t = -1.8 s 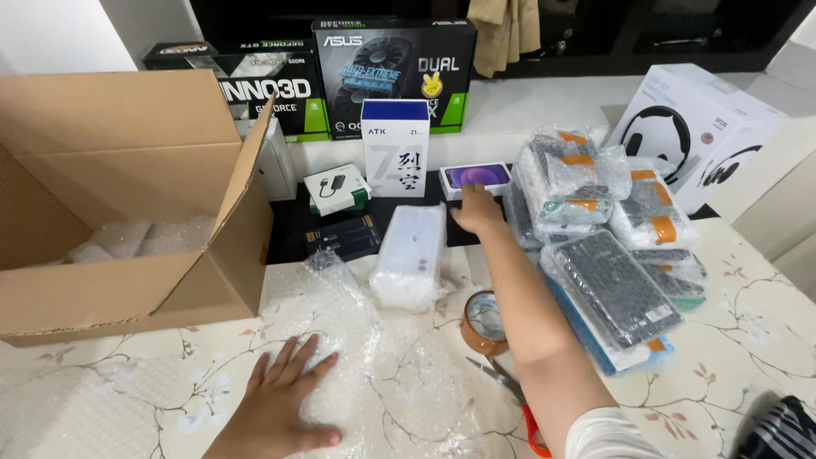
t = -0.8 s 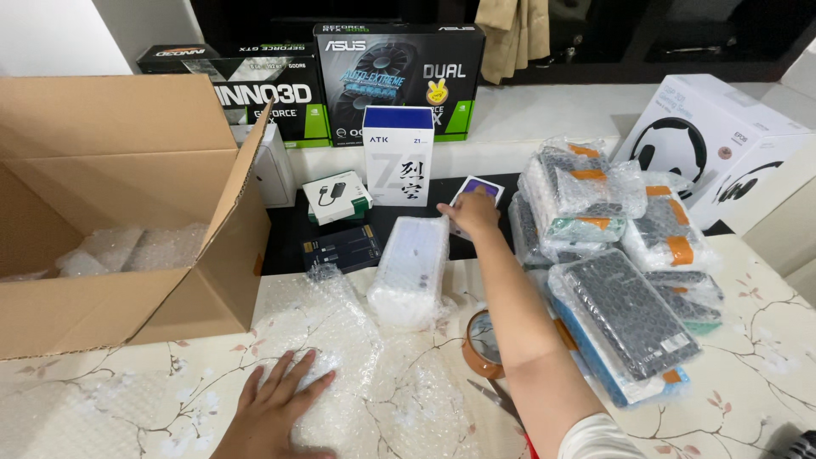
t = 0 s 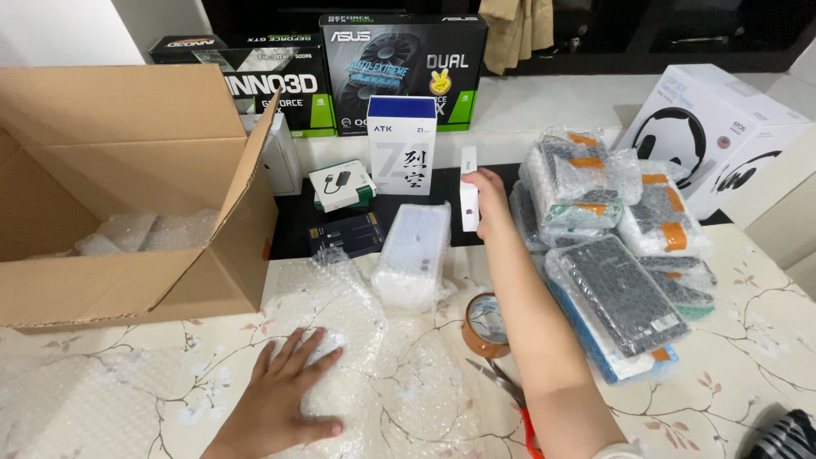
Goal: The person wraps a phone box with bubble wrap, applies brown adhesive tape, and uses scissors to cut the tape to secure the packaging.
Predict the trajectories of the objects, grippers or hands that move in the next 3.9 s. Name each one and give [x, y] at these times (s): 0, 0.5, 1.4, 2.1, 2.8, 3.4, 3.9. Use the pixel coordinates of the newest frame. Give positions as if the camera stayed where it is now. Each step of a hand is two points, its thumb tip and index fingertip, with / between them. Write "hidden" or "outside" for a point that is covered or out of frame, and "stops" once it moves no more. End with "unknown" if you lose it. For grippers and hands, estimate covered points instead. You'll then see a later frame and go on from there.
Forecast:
purple and white phone box: [469, 191] [368, 378] [349, 452] [372, 432] [372, 432] [388, 370] [384, 380]
clear bubble wrap sheet: [370, 363] [370, 363] [370, 363] [370, 363] [370, 363] [387, 407] [390, 415]
bubble-wrapped white box: [413, 255] [413, 255] [413, 255] [451, 244] [488, 236] stops
left hand: [343, 428]/[340, 349] [366, 440]/[353, 371] outside/[316, 407] outside/[326, 401] outside/[338, 390] [354, 451]/[332, 380] outside/[338, 434]
right hand: [465, 178]/[473, 170] [378, 434]/[367, 361] outside/[359, 408] [427, 292]/[420, 265] [415, 350]/[401, 327] [387, 423]/[367, 381] [394, 437]/[371, 408]

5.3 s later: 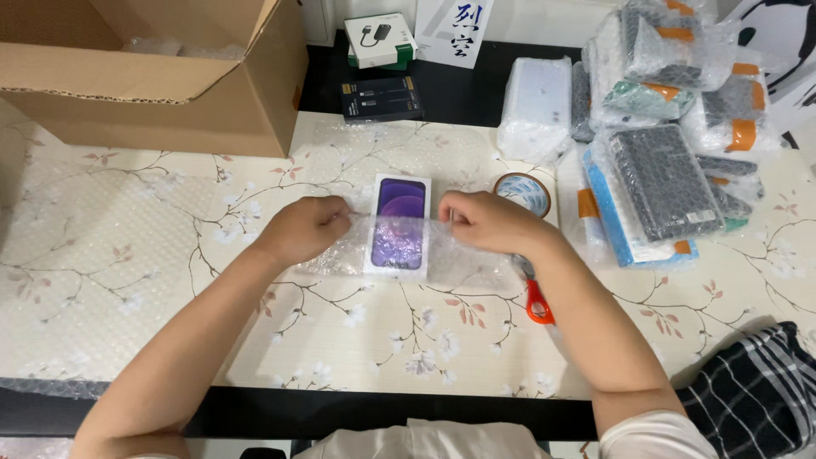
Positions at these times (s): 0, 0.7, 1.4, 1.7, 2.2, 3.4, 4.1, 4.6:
purple and white phone box: [399, 226] [403, 213] [393, 229] [394, 223] [391, 222] [388, 225] [398, 250] [397, 249]
clear bubble wrap sheet: [402, 236] [408, 216] [412, 236] [410, 231] [405, 232] [389, 242] [396, 268] [394, 269]
left hand: [345, 224]/[349, 225] [429, 251]/[404, 203] [362, 276]/[398, 233] [397, 248]/[407, 230] [391, 248]/[402, 223] [393, 251]/[385, 204] [386, 281]/[399, 235] [385, 274]/[395, 224]
right hand: [458, 233]/[448, 223] [451, 221]/[459, 202] [468, 194]/[472, 180] [461, 178]/[474, 167] [445, 178]/[464, 170] [399, 254]/[386, 236] [417, 261]/[401, 236] [406, 273]/[397, 240]

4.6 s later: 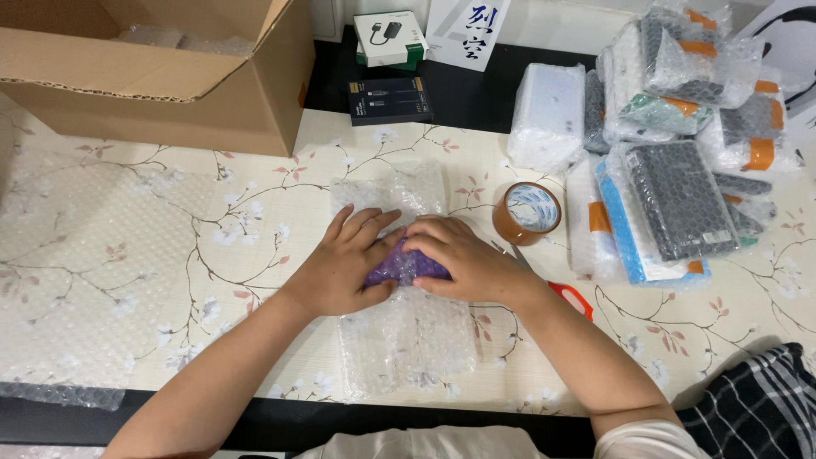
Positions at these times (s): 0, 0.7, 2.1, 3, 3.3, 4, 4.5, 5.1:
purple and white phone box: [405, 260] [407, 259] [412, 261] [455, 270] stops
clear bubble wrap sheet: [402, 280] [405, 282] [413, 282] [460, 313] stops
brown tape roll: [527, 213] [527, 213] [527, 213] [503, 178] [473, 202] [462, 209] [463, 208] [451, 227]
left hand: [392, 286]/[404, 234] [396, 280]/[396, 230] [416, 298]/[417, 240] [480, 227]/[462, 199] [459, 239]/[465, 226] [462, 245]/[467, 233] [453, 241]/[458, 223] [453, 250]/[456, 242]
right hand: [415, 285]/[405, 250] [427, 276]/[425, 261] [433, 283]/[413, 260] [508, 231]/[518, 226] [498, 246]/[512, 244] [518, 219]/[512, 229] [509, 224]/[510, 218] [489, 249]/[486, 215]

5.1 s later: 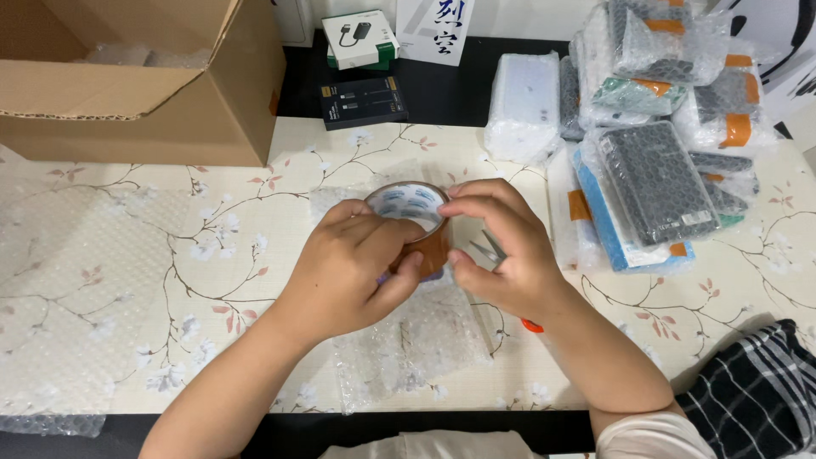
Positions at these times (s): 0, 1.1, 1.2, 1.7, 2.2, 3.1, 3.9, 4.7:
brown tape roll: [411, 227] [410, 238] [409, 238] [409, 243] [410, 245] [387, 206] [405, 214] [395, 214]
left hand: [415, 250]/[418, 241] [419, 272]/[416, 273] [420, 273]/[417, 274] [419, 276]/[418, 280] [421, 275]/[419, 279] [407, 238]/[409, 229] [433, 255]/[432, 244] [397, 226]/[400, 213]
right hand: [453, 246]/[446, 212] [446, 264]/[427, 265] [445, 265]/[427, 266] [442, 275]/[434, 270] [449, 257]/[434, 265] [443, 239]/[447, 210] [457, 221]/[459, 227] [449, 210]/[438, 198]

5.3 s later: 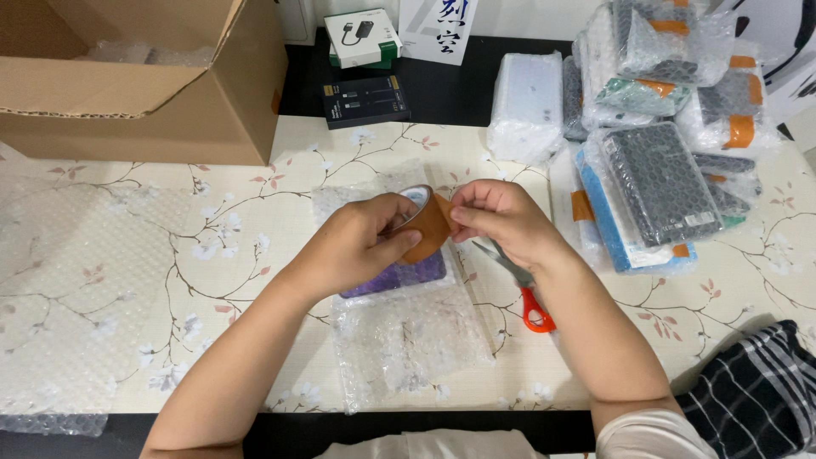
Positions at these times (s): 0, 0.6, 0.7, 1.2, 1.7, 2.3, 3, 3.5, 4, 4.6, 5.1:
brown tape roll: [418, 223] [429, 253] [418, 261] [400, 267] [379, 269] [379, 280] [377, 282] [376, 283] [396, 264] stops
orange-handled scissors: [527, 291] [527, 291] [527, 291] [527, 291] [521, 280] [526, 284] [487, 263] [474, 253] [480, 246] [494, 227] [483, 243]
small cut piece of brown tape: hidden hidden hidden hidden hidden hidden hidden hidden [413, 227] [405, 285] [419, 261]
left hand: [408, 239]/[414, 223] [413, 284]/[412, 239] [424, 281]/[408, 202] [418, 247]/[422, 246] [404, 237]/[409, 232] [404, 235]/[408, 230] [406, 234]/[409, 228] [405, 234]/[408, 229] [416, 228]/[413, 224] [407, 298]/[400, 286] [425, 275]/[425, 267]
right hand: [453, 213]/[448, 211] [456, 220]/[447, 186] [447, 233]/[439, 190] [442, 233]/[437, 191] [533, 308]/[546, 292] [526, 310]/[554, 300] [524, 302]/[518, 255] [506, 279]/[503, 242] [516, 262]/[514, 242] [497, 259]/[514, 245] [477, 272]/[501, 253]

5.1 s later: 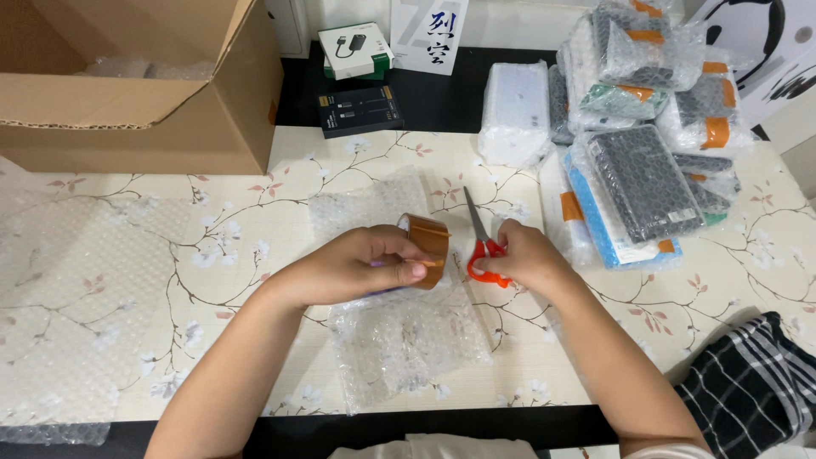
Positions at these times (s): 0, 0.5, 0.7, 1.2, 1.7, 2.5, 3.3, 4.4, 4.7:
brown tape roll: [423, 249] [442, 225] [469, 183] [463, 190] stops
small cut piece of brown tape: [422, 263] [412, 243] [382, 230] [419, 244] [437, 248] [395, 259] [399, 226] stops
left hand: [428, 275]/[428, 269] [414, 257]/[421, 242] [377, 241]/[376, 220] [408, 247]/[399, 239] [415, 245]/[404, 224] [407, 290]/[388, 240] [394, 286]/[394, 267] [386, 286]/[389, 260] [403, 289]/[399, 272]
right hand: [476, 274]/[498, 256] [453, 203]/[445, 186] [489, 173]/[491, 169] [446, 210]/[437, 216] [435, 242]/[434, 248] [402, 267]/[402, 259] [401, 230]/[397, 228] [406, 224]/[403, 229] [409, 224]/[404, 227]

